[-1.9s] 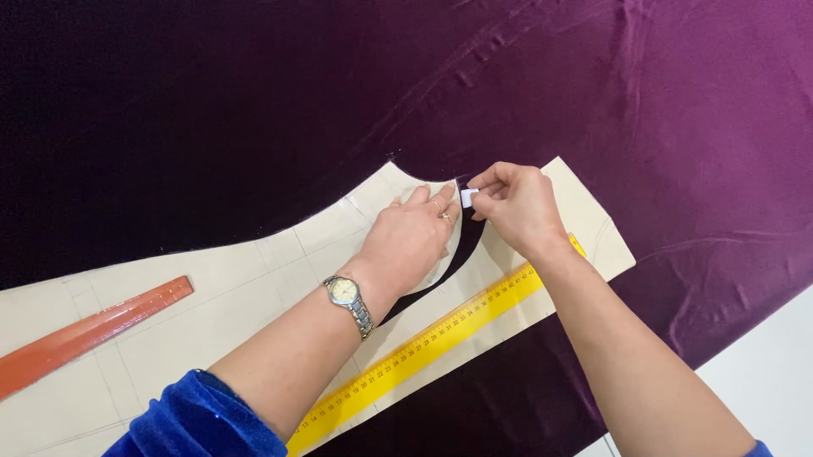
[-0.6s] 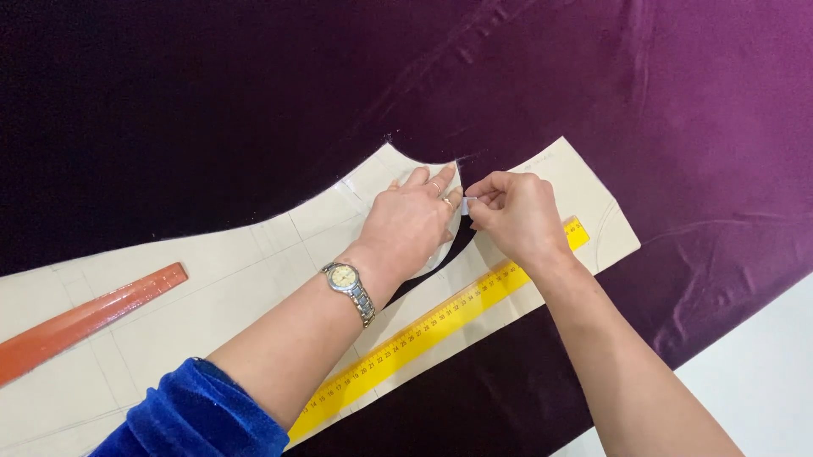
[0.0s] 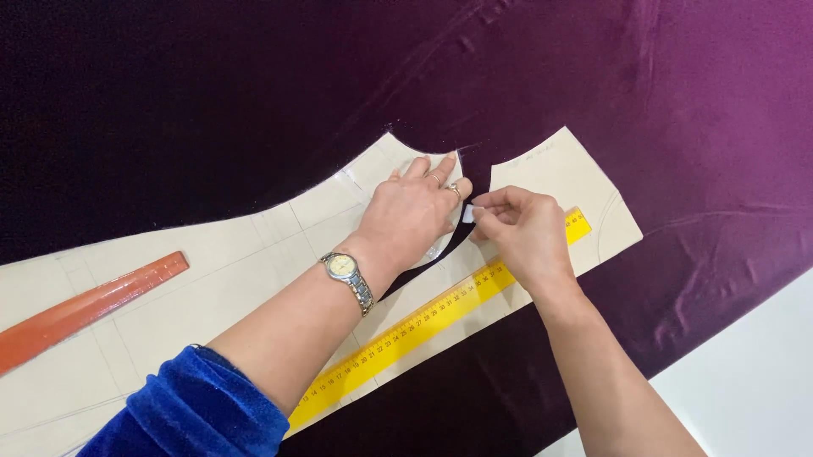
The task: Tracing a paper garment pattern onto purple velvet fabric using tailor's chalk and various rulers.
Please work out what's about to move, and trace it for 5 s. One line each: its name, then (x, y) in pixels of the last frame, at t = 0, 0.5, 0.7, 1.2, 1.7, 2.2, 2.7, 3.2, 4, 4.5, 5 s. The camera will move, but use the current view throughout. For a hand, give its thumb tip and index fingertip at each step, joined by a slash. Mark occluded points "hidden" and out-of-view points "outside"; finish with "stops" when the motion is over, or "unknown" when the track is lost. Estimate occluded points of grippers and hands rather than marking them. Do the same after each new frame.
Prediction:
white tailor's chalk: (469, 213) (464, 214) (461, 224) (509, 236) (510, 238) (484, 252) (472, 234) (473, 229) (459, 217) (275, 251) (324, 239)
left hand: (448, 227)/(460, 185) (440, 238)/(456, 197) (440, 237)/(456, 197) (440, 239)/(456, 198) (439, 237)/(455, 198) (436, 239)/(455, 199) (436, 239)/(456, 198) (437, 238)/(458, 194) outside outside outside
right hand: (477, 222)/(473, 209) (474, 224)/(470, 210) (469, 234)/(466, 220) (521, 243)/(509, 226) (511, 242)/(512, 233) (493, 255)/(493, 252) (476, 242)/(477, 237) (479, 237)/(480, 226) (463, 225)/(466, 220) (282, 253)/(294, 245) (325, 243)/(341, 237)

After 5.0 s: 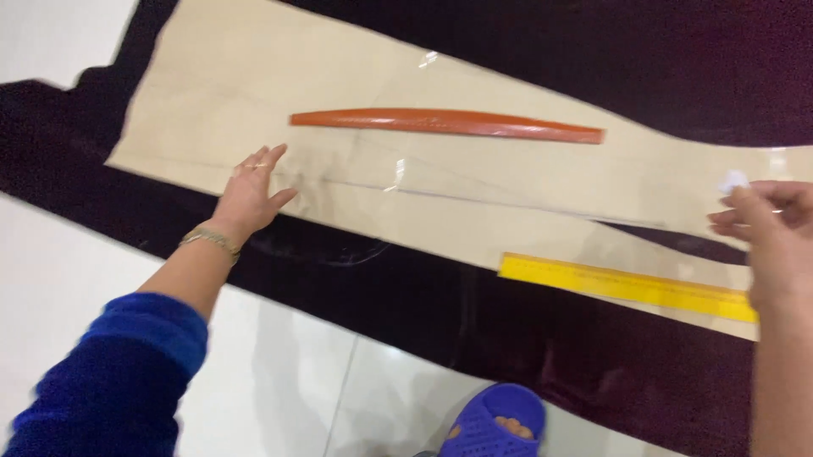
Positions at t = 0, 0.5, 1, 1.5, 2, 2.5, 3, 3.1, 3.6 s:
white tailor's chalk: (733, 183) outside outside outside outside outside outside outside outside
left hand: (294, 191)/(283, 146) (408, 142)/(416, 98) (759, 224)/(789, 217) (801, 239)/outside (808, 241)/outside outside stops
right hand: (734, 186)/(750, 190) outside outside outside outside outside outside outside outside

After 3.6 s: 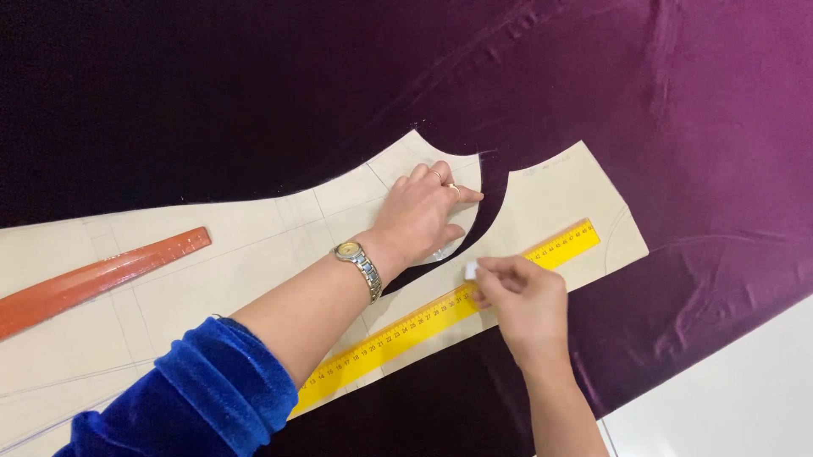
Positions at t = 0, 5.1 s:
left hand: (461, 234)/(477, 198) outside

